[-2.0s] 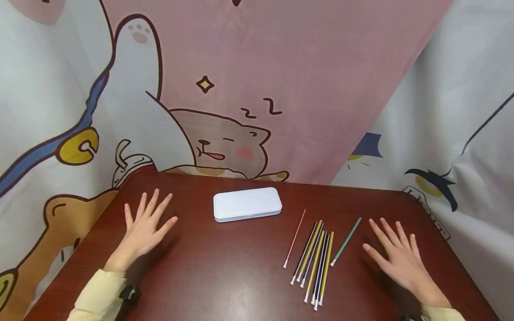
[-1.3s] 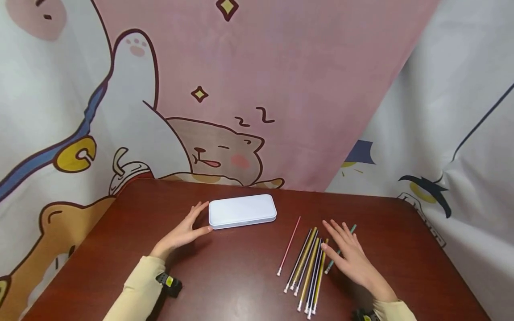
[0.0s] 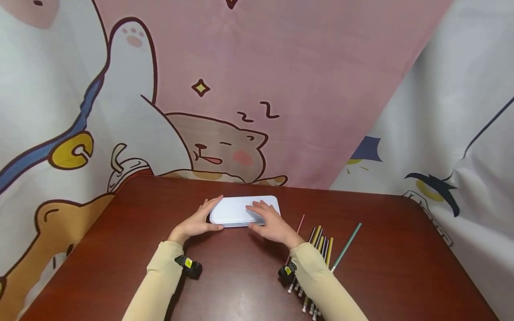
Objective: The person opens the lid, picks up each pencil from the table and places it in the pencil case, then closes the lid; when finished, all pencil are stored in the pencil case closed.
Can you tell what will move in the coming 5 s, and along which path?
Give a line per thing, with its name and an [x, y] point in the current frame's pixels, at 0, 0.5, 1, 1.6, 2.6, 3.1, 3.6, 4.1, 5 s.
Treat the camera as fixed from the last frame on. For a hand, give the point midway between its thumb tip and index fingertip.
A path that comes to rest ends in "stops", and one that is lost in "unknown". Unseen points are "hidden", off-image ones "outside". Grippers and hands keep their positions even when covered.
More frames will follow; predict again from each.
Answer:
right hand: [253, 217] [252, 217] [253, 217] [251, 214] [277, 206] [284, 185] [287, 186] [287, 192] [312, 216]

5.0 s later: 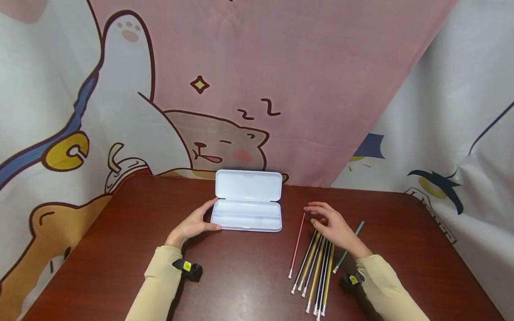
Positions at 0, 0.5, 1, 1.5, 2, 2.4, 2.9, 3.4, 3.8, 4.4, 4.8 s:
green pencil: [347, 251] [347, 251] [350, 249] [353, 251] [355, 241] [342, 230] [321, 226] [300, 218] [283, 212] [263, 207] [252, 206]
right hand: [315, 215] [346, 227] [367, 236] [374, 240] [378, 238] [366, 231] [345, 228] [322, 221] [305, 214] [285, 208] [273, 205]

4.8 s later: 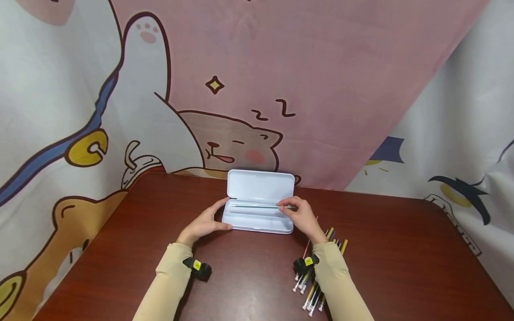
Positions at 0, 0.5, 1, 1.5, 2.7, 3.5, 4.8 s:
yellow pencil: [338, 278] [338, 278] [338, 278] [338, 278] [338, 278] [337, 276] [314, 271]
right hand: [285, 207] [280, 209] [281, 208] [290, 209] [339, 241] [352, 250] [337, 261]

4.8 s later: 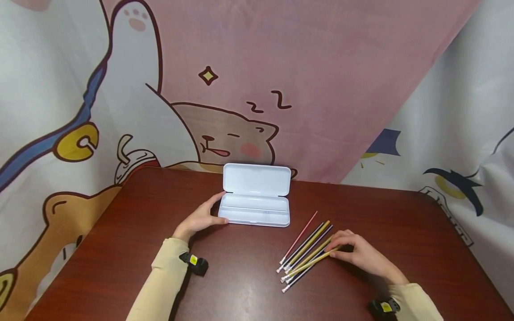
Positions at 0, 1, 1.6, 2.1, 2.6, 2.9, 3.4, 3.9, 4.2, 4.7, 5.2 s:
yellow pencil: [310, 264] [286, 228] [275, 205] [260, 205] [256, 204] stops
right hand: [333, 253] [307, 227] [293, 207] [279, 205] [278, 204] [286, 206] [298, 214] [317, 224] [322, 232] [326, 245] [322, 254]

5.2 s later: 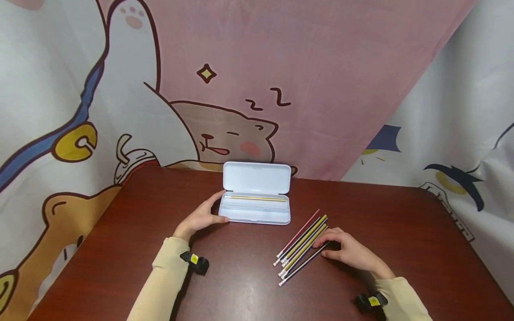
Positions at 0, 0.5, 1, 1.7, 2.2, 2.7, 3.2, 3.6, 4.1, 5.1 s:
black striped pencil: [305, 263] [304, 263] [303, 247] [297, 226] [288, 204] [273, 201] [255, 201] stops
right hand: [323, 251] [322, 252] [325, 241] [320, 225] [307, 205] [293, 201] [272, 201] [271, 202] [275, 205] [299, 221]

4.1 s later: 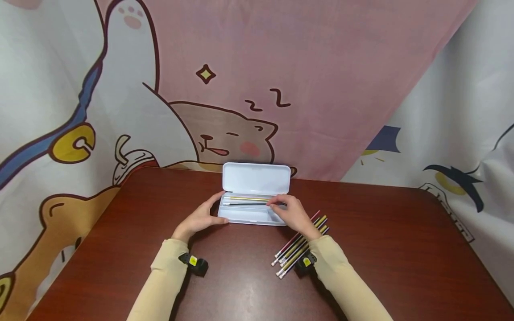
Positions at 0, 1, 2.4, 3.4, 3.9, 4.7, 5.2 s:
dark blue striped pencil: [304, 254] [304, 254] [304, 254] [305, 256] [305, 253] [302, 229] [297, 219]
right hand: [274, 206] [299, 222] [328, 239] [323, 248] [322, 246] [321, 229] [316, 221]

